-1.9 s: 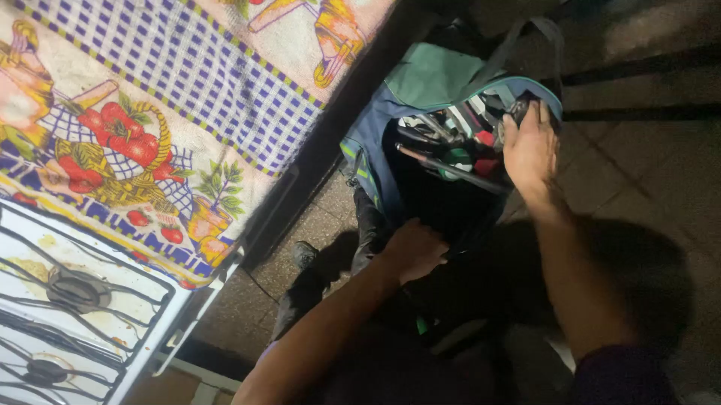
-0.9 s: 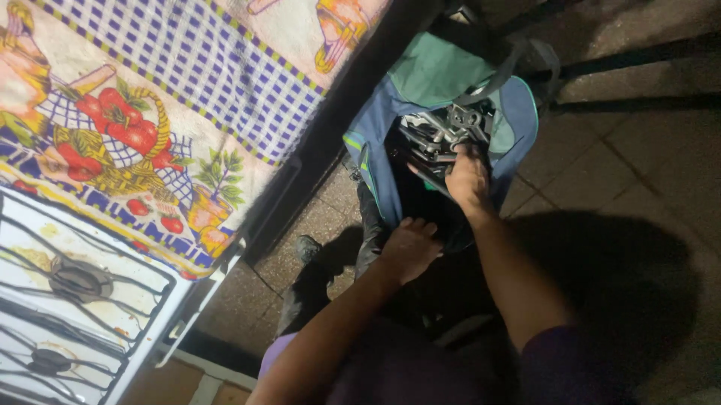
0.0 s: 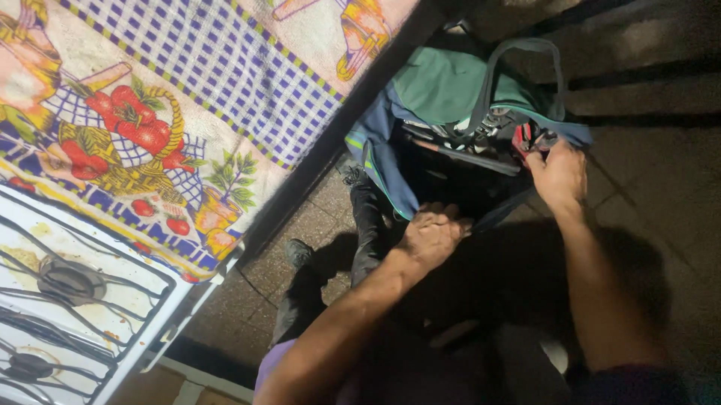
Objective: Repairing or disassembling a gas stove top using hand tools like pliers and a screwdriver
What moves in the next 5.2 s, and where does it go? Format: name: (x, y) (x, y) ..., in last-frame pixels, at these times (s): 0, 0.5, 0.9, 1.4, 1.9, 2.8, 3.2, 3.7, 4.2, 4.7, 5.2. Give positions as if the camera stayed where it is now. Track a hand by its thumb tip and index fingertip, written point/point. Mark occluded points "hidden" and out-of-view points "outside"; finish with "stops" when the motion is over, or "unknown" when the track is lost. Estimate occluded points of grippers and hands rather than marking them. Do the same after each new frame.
blue and green tool bag: (456, 141) (457, 131) (470, 109) (471, 103) (459, 120) (446, 127) (448, 123) (449, 126) (447, 131) (444, 146) (448, 131)
silver locking pliers: hidden hidden hidden hidden (414, 110) (409, 122) (432, 115) (458, 116) (445, 144) (461, 142) (462, 139)
long gray-handled screwdriver: hidden hidden hidden hidden (435, 85) (444, 121) (448, 136) (465, 144) (454, 176) (438, 166) (482, 161)
left hand: (470, 222)/(456, 227) (462, 77)/(448, 50) (431, 63)/(434, 29) (410, 116)/(405, 70) (376, 119)/(387, 96) (362, 149)/(353, 142) (358, 140)/(354, 131) (362, 141)/(348, 114) (352, 171)/(363, 145) (345, 205)/(332, 179) (350, 193)/(339, 168)
right hand: (536, 153)/(550, 156) (481, 176)/(472, 139) (522, 75)/(532, 73) (439, 98)/(444, 88) (438, 121)/(438, 110) (412, 152)/(426, 126) (438, 142)/(456, 136) (458, 142)/(470, 137) (448, 171)/(457, 153) (434, 161)/(446, 162) (453, 161)/(472, 150)

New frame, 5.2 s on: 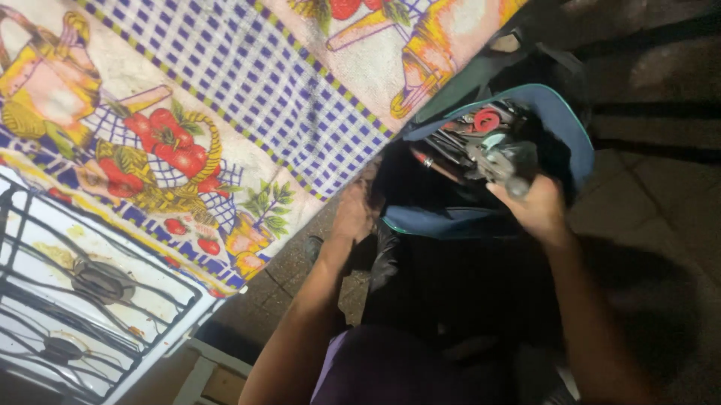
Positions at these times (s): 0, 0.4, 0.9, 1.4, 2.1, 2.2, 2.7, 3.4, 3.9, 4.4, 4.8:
blue and green tool bag: (484, 155) (469, 181) (428, 222) (458, 198) (473, 160) (474, 161) (480, 154) (485, 157) (484, 159) (515, 194) (535, 193)
silver locking pliers: (498, 163) (597, 191) (137, 123) stops
long gray-handled screwdriver: (517, 187) (654, 206) (239, 52) (254, 71) stops
left hand: (375, 210)/(365, 183) (391, 227)/(378, 191) (390, 307)/(390, 278) (397, 241)/(382, 218) (367, 181)/(366, 188) (376, 179)/(364, 184) (395, 191)/(387, 187) (396, 190)/(392, 172) (375, 131)/(375, 116) (404, 179)/(416, 151) (433, 156)/(455, 141)
right hand: (488, 190)/(510, 178) (632, 224)/(653, 184) (22, 52)/(69, 30) (501, 126)/(480, 93) (423, 172)/(425, 149) (424, 162)/(431, 158) (458, 174)/(472, 168) (485, 173)/(500, 161) (546, 160)/(595, 137) (626, 238)/(634, 257) (642, 227)/(642, 236)

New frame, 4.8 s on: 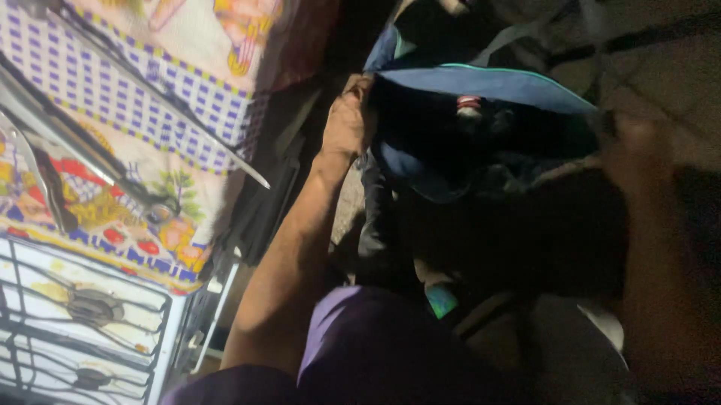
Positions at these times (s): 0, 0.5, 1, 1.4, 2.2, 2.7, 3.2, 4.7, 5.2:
blue and green tool bag: (479, 118) (476, 72) (450, 72) (437, 69) (454, 98) (447, 120) (453, 110) outside outside
green-handled pliers: hidden hidden hidden hidden hidden hidden hidden (86, 148) (98, 179)
dark red-handled screwdriver: hidden hidden hidden hidden (431, 201) (477, 234) (509, 251) (168, 186) (180, 169)
left hand: (363, 108)/(379, 87) (347, 86)/(334, 50) (353, 118)/(334, 75) (358, 129)/(343, 83) (407, 118)/(405, 108) (378, 70)/(387, 66) (406, 93)/(407, 82) (79, 291)/(48, 240) outside
right hand: (608, 122)/(611, 132) (554, 66)/(561, 77) (375, 99)/(374, 81) (387, 113)/(386, 105) (425, 202)/(426, 188) (454, 230)/(454, 205) (482, 237)/(478, 229) (165, 199)/(135, 162) (87, 311)/(20, 304)

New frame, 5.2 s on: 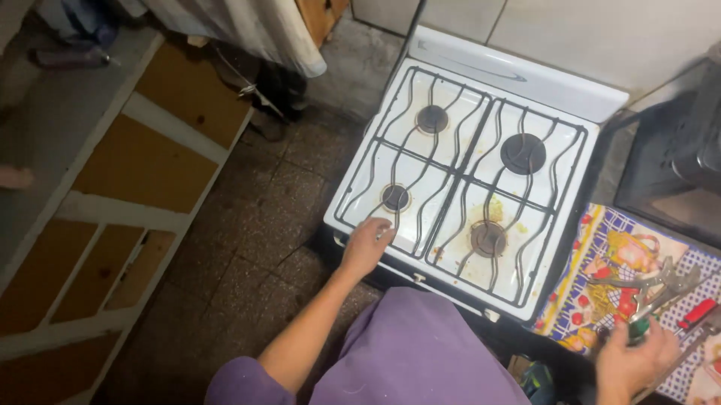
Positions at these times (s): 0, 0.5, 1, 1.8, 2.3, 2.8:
black wire stove grate: (412, 158) (410, 157) (408, 155) (381, 206) (245, 270) (220, 220)
black wire stove grate: (507, 197) (502, 191) (502, 192) (524, 228) (342, 254) (257, 230)
left hand: (393, 231)/(391, 223) (411, 217)/(380, 196) (398, 218)/(374, 211) (320, 264)/(309, 290) (233, 357)/(247, 372) (209, 249)/(227, 262)
right hand: (619, 322)/(648, 314) (512, 247)/(536, 236) (486, 267)/(496, 266) (550, 330)/(550, 328) (385, 315)/(375, 330) (231, 261)/(229, 275)

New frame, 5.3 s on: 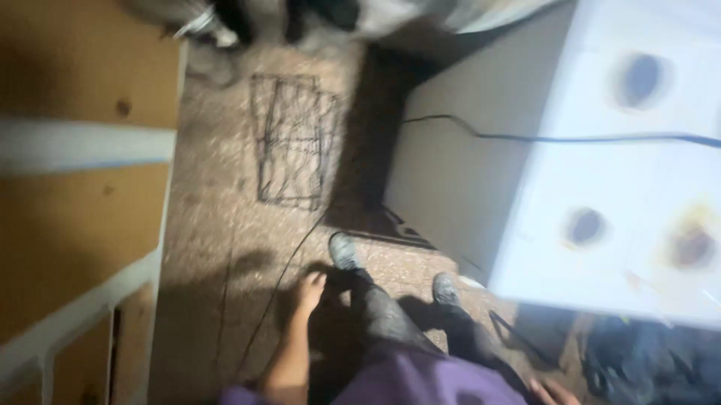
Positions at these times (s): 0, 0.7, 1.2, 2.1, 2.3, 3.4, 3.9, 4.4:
small black burner cap: (585, 226) (585, 226) (590, 222) (607, 237) (636, 240) outside outside outside
rusty brown burner cap: (689, 245) (689, 245) (689, 245) (701, 241) outside hidden hidden hidden
left hand: (325, 272)/(324, 276) (634, 305)/(625, 269) (598, 247)/(614, 220) (624, 270)/(633, 231) (658, 273)/(663, 234) outside outside outside
right hand: (537, 386)/(533, 383) (633, 362)/(615, 353) (650, 384)/(634, 376) (718, 271)/outside outside unknown

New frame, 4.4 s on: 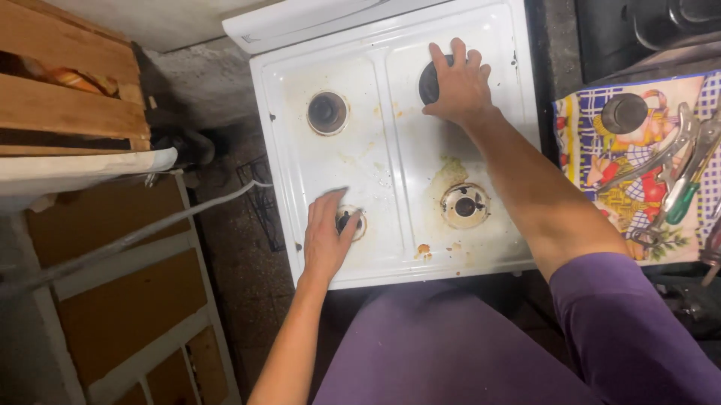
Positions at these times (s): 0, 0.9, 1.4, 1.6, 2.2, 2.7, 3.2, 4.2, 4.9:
large black burner cap: (439, 82) (575, 150) (700, 264) outside outside outside outside (667, 181) (496, 225)
medium dark burner cap: (327, 113) (337, 105) (340, 104) (349, 106) (618, 163) (614, 149) (621, 148) (524, 206) (433, 208)
left hand: (356, 212)/(345, 187) (342, 128)/(339, 94) (357, 124)/(345, 91) (367, 128)/(357, 93) (640, 181)/(662, 138) (635, 173)/(645, 124) (637, 169)/(656, 115) (546, 234)/(534, 185) (446, 234)/(421, 191)
right hand: (423, 113)/(433, 50) (556, 178)/(591, 111) (676, 285)/outside outside outside outside outside (658, 217)/(705, 147) (494, 260)/(497, 200)

